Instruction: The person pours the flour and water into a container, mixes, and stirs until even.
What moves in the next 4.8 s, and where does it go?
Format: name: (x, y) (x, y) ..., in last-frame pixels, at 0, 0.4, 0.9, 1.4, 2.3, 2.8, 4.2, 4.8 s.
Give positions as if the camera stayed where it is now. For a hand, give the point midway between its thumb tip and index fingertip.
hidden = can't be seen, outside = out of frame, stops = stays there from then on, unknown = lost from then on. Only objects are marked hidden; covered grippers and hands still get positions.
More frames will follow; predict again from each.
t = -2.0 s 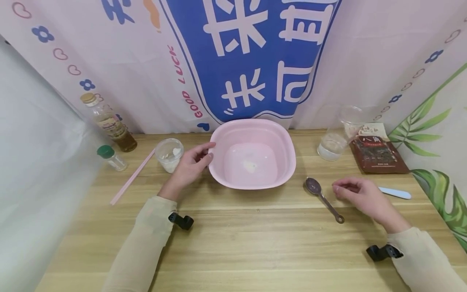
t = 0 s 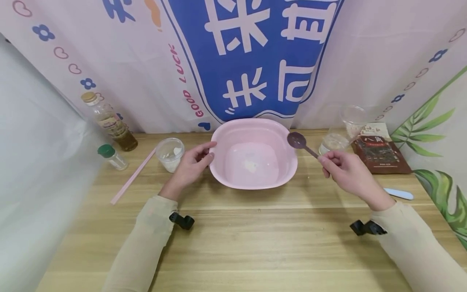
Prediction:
brown measuring spoon: (309, 150) (281, 150) (280, 153) (279, 156) (269, 151) stops
right hand: (313, 162) (289, 149) (281, 148) (278, 150) (270, 147) stops

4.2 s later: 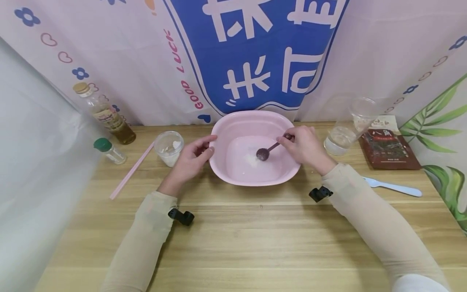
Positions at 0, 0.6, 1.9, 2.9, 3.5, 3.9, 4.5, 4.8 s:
brown measuring spoon: (273, 147) (270, 147) (272, 144) (264, 150) (270, 146) (260, 147) (243, 156) (244, 154)
right hand: (273, 142) (270, 142) (272, 139) (266, 144) (270, 141) (263, 142) (244, 152) (243, 152)

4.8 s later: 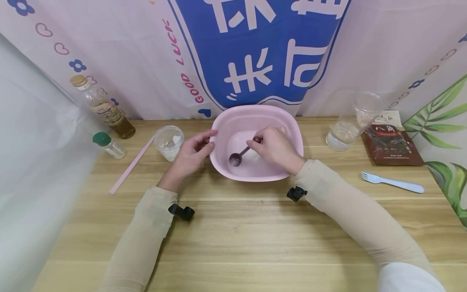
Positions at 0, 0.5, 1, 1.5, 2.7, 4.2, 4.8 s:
brown measuring spoon: (245, 150) (250, 148) (253, 148) (254, 147) (253, 140) stops
right hand: (244, 147) (250, 144) (253, 146) (256, 145) (253, 139) (253, 136) (256, 137)

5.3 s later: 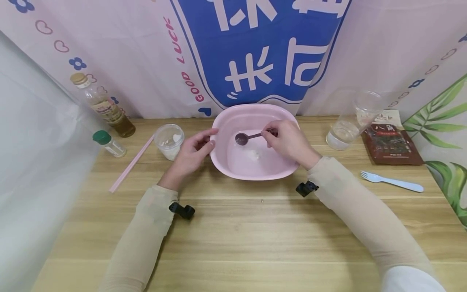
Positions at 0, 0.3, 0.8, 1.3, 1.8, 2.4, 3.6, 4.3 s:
brown measuring spoon: (254, 135) (247, 137) (253, 136) (261, 139) (268, 140) (271, 143) stops
right hand: (256, 135) (249, 136) (254, 136) (262, 137) (272, 137) stops

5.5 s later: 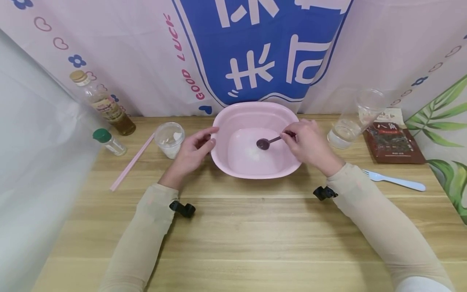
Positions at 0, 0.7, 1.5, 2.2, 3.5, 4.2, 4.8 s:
brown measuring spoon: (274, 140) (273, 140) (276, 136) (274, 138) (273, 140) (281, 129) (269, 140)
right hand: (276, 136) (272, 138) (277, 134) (274, 135) (275, 136) (283, 125) (271, 138)

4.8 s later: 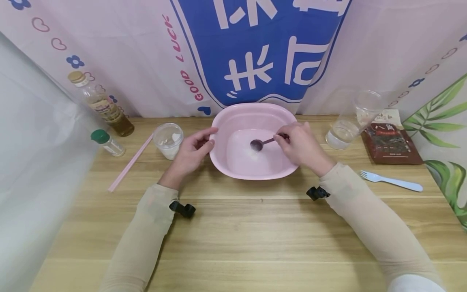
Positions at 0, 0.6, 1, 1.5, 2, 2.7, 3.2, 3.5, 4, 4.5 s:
brown measuring spoon: (268, 141) (279, 138) (266, 147) (276, 137) (278, 131) (269, 148) (272, 138) (274, 144) (267, 141) (273, 137)
right hand: (270, 138) (280, 135) (269, 141) (277, 134) (281, 128) (272, 141) (274, 136) (276, 139) (269, 138) (272, 136)

